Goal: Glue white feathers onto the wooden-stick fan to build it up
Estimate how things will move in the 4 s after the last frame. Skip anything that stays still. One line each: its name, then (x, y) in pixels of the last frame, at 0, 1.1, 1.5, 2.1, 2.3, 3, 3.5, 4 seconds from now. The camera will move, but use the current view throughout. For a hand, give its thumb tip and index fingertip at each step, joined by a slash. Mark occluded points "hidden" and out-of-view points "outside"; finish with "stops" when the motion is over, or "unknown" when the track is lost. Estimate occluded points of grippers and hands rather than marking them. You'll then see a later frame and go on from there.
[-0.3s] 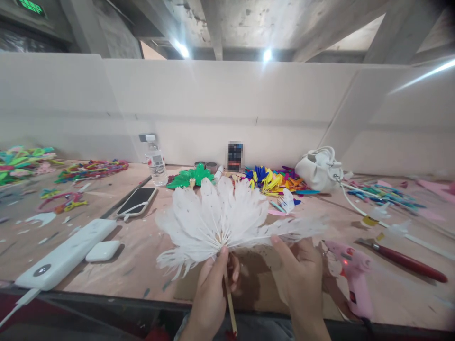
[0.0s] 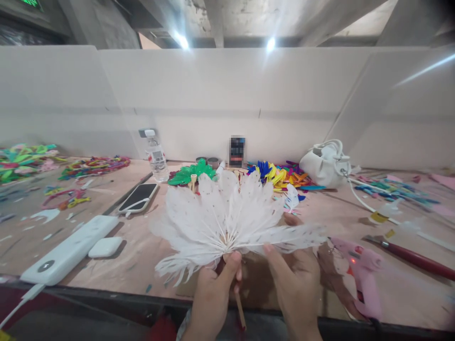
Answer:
white feather fan with wooden handle: (224, 225) (224, 226) (227, 226) (237, 227) (237, 229) (234, 235) (230, 235) (229, 234)
single white feather: (283, 239) (279, 235) (278, 234) (273, 220) (272, 220) (263, 216) hidden hidden
left hand: (238, 250)/(237, 281) (238, 245)/(241, 266) (240, 246)/(240, 273) (250, 251)/(253, 271) (249, 253)/(252, 276) (244, 249)/(243, 286) (241, 248)/(238, 281) (239, 246)/(237, 279)

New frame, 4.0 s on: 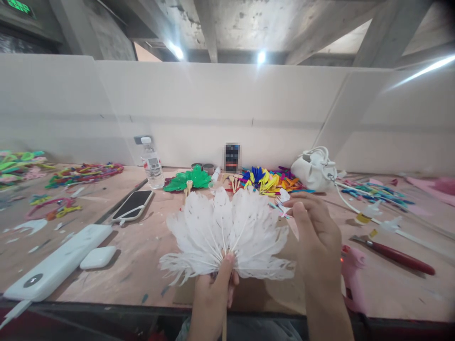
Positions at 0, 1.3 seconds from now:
white feather fan with wooden handle: (226, 239) (252, 255)
left hand: (236, 250)/(235, 284) (198, 251)/(209, 245)
right hand: (296, 202)/(284, 207) (303, 229)/(287, 227)

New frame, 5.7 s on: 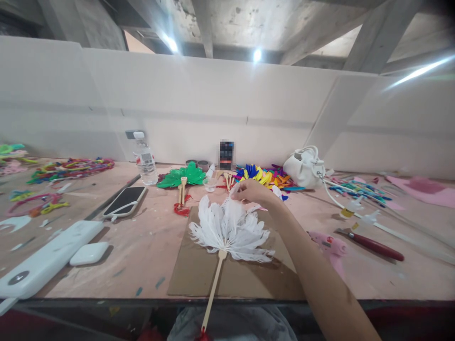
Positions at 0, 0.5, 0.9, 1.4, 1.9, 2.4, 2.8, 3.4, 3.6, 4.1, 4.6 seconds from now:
single white feather: hidden hidden hidden hidden hidden hidden hidden (217, 294) (216, 292) (228, 279) (228, 274)
right hand: (229, 196)/(233, 198) (221, 198)/(224, 201) (219, 204)/(222, 207) (219, 207)/(221, 209) (232, 187)/(233, 189) (224, 201)/(226, 204) (237, 189)/(239, 194) (252, 256)/(245, 254) (250, 256)/(240, 250) (244, 263)/(244, 266) (246, 261)/(244, 269)

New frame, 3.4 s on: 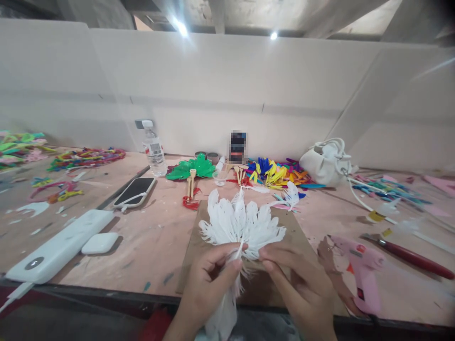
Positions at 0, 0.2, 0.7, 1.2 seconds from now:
single white feather: (227, 298) (227, 297) (240, 282) (240, 277)
left hand: (244, 259)/(246, 248) (244, 268)/(251, 252) (251, 274)/(255, 287) (252, 270)/(248, 291)
right hand: (268, 260)/(261, 259) (265, 259)/(255, 254) (258, 267)/(259, 271) (261, 265)/(259, 274)

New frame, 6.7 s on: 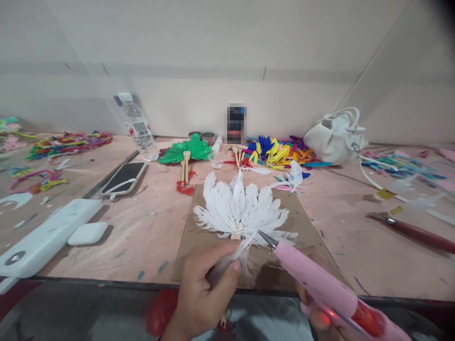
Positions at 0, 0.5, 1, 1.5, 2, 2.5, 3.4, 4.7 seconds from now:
white feather fan with wooden handle: (239, 214) (239, 214) (239, 214) (239, 214) (239, 214) (239, 214) (240, 195) (235, 227)
single white feather: (229, 262) (228, 261) (234, 251) (229, 276) (196, 269) (259, 301) outside (252, 200)
pink hot glue gun: hidden (322, 287) (411, 257) (384, 245) (390, 251) stops
left hand: (237, 259)/(248, 251) (233, 261)/(247, 258) (243, 251)/(247, 232) (219, 248)/(231, 229) (229, 258)/(239, 253) (267, 287)/(276, 277) (232, 232)/(226, 238) (240, 239)/(225, 284)

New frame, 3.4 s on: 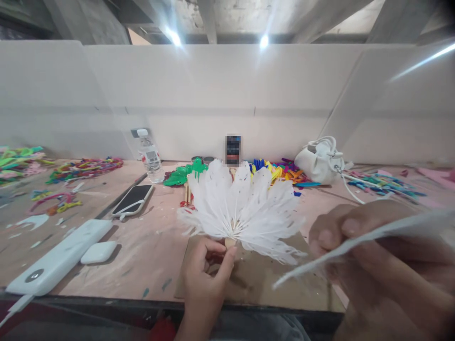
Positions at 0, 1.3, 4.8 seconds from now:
white feather fan with wooden handle: (238, 213) (235, 242) (229, 236)
single white feather: (366, 239) (247, 217) hidden
left hand: (231, 247)/(227, 254) (239, 253)/(226, 299) (229, 256)/(226, 295)
right hand: (329, 218)/(334, 229) (244, 217)/(245, 219) (293, 260)/(294, 255)

